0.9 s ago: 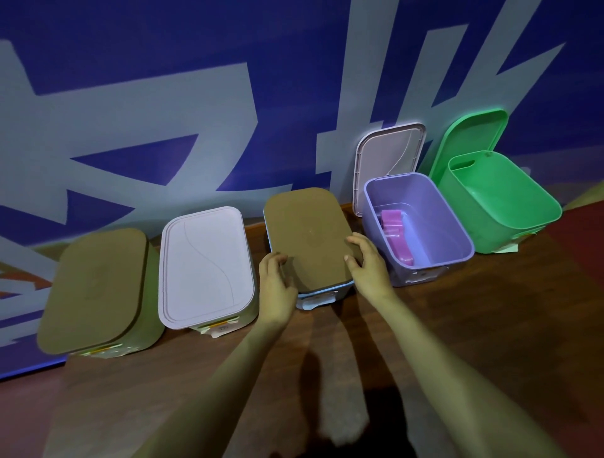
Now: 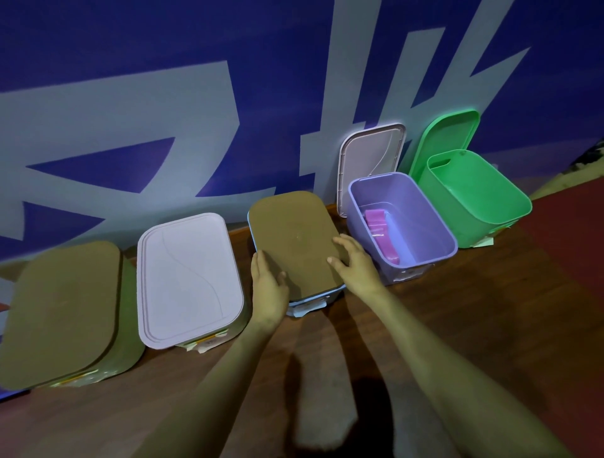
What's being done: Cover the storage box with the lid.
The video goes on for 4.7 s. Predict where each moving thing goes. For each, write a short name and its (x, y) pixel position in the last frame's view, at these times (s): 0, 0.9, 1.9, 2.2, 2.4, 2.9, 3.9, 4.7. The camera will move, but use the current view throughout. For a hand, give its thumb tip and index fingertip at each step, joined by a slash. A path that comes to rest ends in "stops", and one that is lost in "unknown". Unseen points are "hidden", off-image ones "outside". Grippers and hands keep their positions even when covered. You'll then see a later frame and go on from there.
pale lilac lid: (370, 163) (370, 163) (373, 155) (368, 154) (374, 158) (399, 179) (406, 215) (409, 217)
left hand: (279, 274)/(266, 249) (380, 206)/(372, 190) (362, 164)/(341, 158) (357, 145)/(345, 154) (349, 138)/(341, 157) (382, 187)/(370, 177) (399, 260)/(384, 234) (397, 264)/(384, 234)
right hand: (331, 256)/(334, 236) (426, 200)/(421, 185) (407, 152)/(404, 146) (403, 138)/(395, 145) (414, 136)/(401, 146) (436, 167)/(436, 165) (451, 235)/(446, 215) (454, 243)/(447, 222)

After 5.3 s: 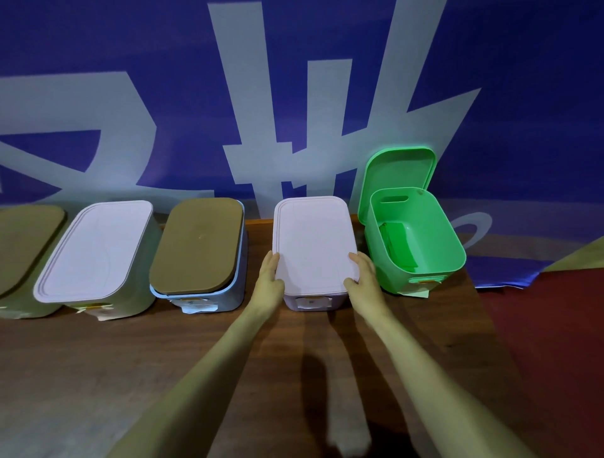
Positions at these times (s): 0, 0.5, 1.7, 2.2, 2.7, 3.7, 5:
green lid: (396, 177) (396, 177) (396, 177) (396, 177) (397, 173) (418, 218) (410, 232)
left hand: (278, 286)/(279, 254) (292, 272)/(278, 247) (324, 276)/(309, 250) (348, 228)/(343, 220) (384, 176)/(362, 175) (404, 232)/(389, 216) (399, 248)/(388, 234)
right hand: (350, 282)/(349, 257) (347, 276)/(354, 249) (335, 240)/(345, 222) (381, 217)/(381, 208) (430, 179)/(440, 168) (457, 230)/(463, 213) (447, 239)/(444, 222)

